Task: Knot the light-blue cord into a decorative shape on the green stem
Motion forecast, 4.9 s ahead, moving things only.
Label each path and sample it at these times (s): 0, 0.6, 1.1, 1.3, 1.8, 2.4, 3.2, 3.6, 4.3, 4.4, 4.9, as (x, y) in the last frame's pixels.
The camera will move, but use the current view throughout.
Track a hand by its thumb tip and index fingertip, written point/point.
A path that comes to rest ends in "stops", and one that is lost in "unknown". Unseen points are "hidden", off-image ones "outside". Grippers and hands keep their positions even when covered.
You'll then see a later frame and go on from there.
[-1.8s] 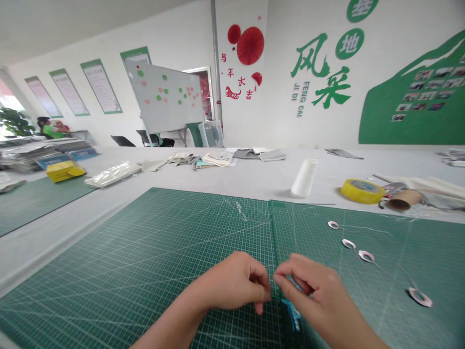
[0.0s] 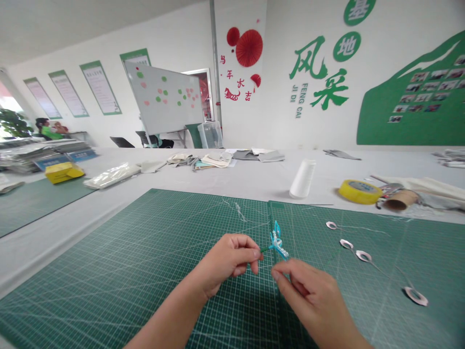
light-blue beaded cord flower on a green stem: (275, 243) (283, 253) (301, 324) (299, 328) (283, 286) (274, 242) (300, 306) (293, 316) (272, 241) (272, 239) (274, 242)
left hand: (262, 253)/(258, 260) (266, 261)/(266, 268) (271, 314)/(273, 321) (268, 316)/(272, 325) (259, 284)/(264, 295) (260, 252)/(260, 257) (272, 299)/(271, 299) (266, 307)/(268, 312) (257, 251)/(257, 258) (260, 250)/(257, 255) (261, 252)/(257, 252)
right hand: (277, 273)/(274, 285) (274, 267)/(275, 280) (269, 282)/(273, 292) (270, 280)/(278, 293) (276, 280)/(270, 289) (276, 278)/(268, 287) (271, 269)/(278, 283) (276, 272)/(282, 288) (277, 278)/(270, 287) (277, 278)/(270, 287) (275, 274)/(273, 288)

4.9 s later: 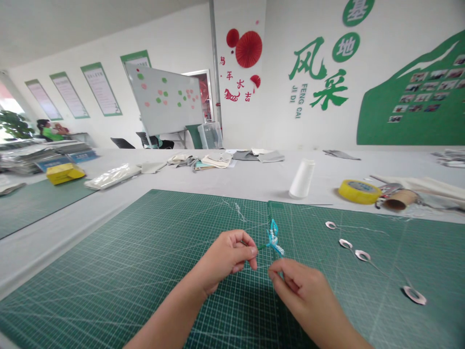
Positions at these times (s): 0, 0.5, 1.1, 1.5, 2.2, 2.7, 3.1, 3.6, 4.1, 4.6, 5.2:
light-blue beaded cord flower on a green stem: (272, 241) (298, 310) (289, 312) (276, 252) (276, 241) (275, 239) (285, 255) (303, 333) (286, 283) (276, 242) (280, 244)
left hand: (259, 250)/(255, 251) (270, 301)/(268, 298) (264, 302)/(266, 306) (259, 263)/(258, 265) (260, 258)/(257, 255) (258, 252)/(256, 253) (263, 265)/(262, 266) (271, 317)/(269, 319) (259, 284)/(265, 293) (260, 254)/(259, 256) (262, 256)/(260, 257)

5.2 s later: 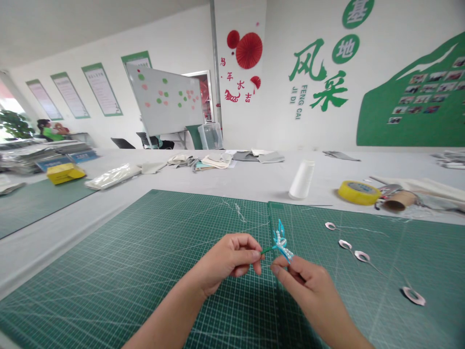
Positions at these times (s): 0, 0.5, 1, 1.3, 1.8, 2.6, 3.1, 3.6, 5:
light-blue beaded cord flower on a green stem: (280, 244) (281, 248) (284, 256) (288, 264) (286, 260) (282, 250) (280, 243) (298, 291) (277, 243)
left hand: (262, 257)/(260, 258) (263, 258)/(260, 260) (267, 260)/(263, 267) (269, 268)/(265, 274) (267, 266)/(264, 274) (266, 258)/(265, 266) (265, 254)/(264, 260) (270, 286)/(272, 294) (262, 254)/(263, 262)
right hand: (274, 265)/(277, 283) (274, 268)/(278, 286) (275, 264)/(280, 281) (287, 253)/(291, 265) (347, 230)/(342, 229) (271, 260)/(272, 270) (270, 260)/(275, 272) (269, 278)/(276, 290) (280, 270)/(271, 272)

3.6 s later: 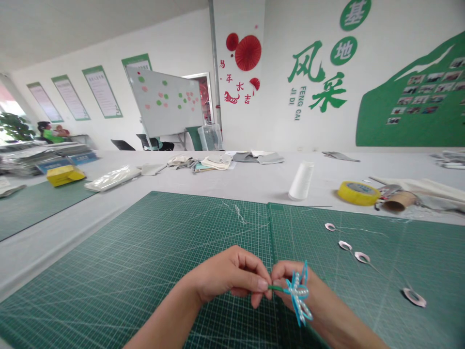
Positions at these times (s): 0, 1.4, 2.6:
light-blue beaded cord flower on a green stem: (296, 293) (276, 245) (297, 327)
left hand: (268, 288)/(271, 296) (261, 255)/(262, 264) (262, 310)/(268, 324)
right hand: (268, 280)/(275, 292) (279, 271)/(270, 274) (274, 293)/(282, 303)

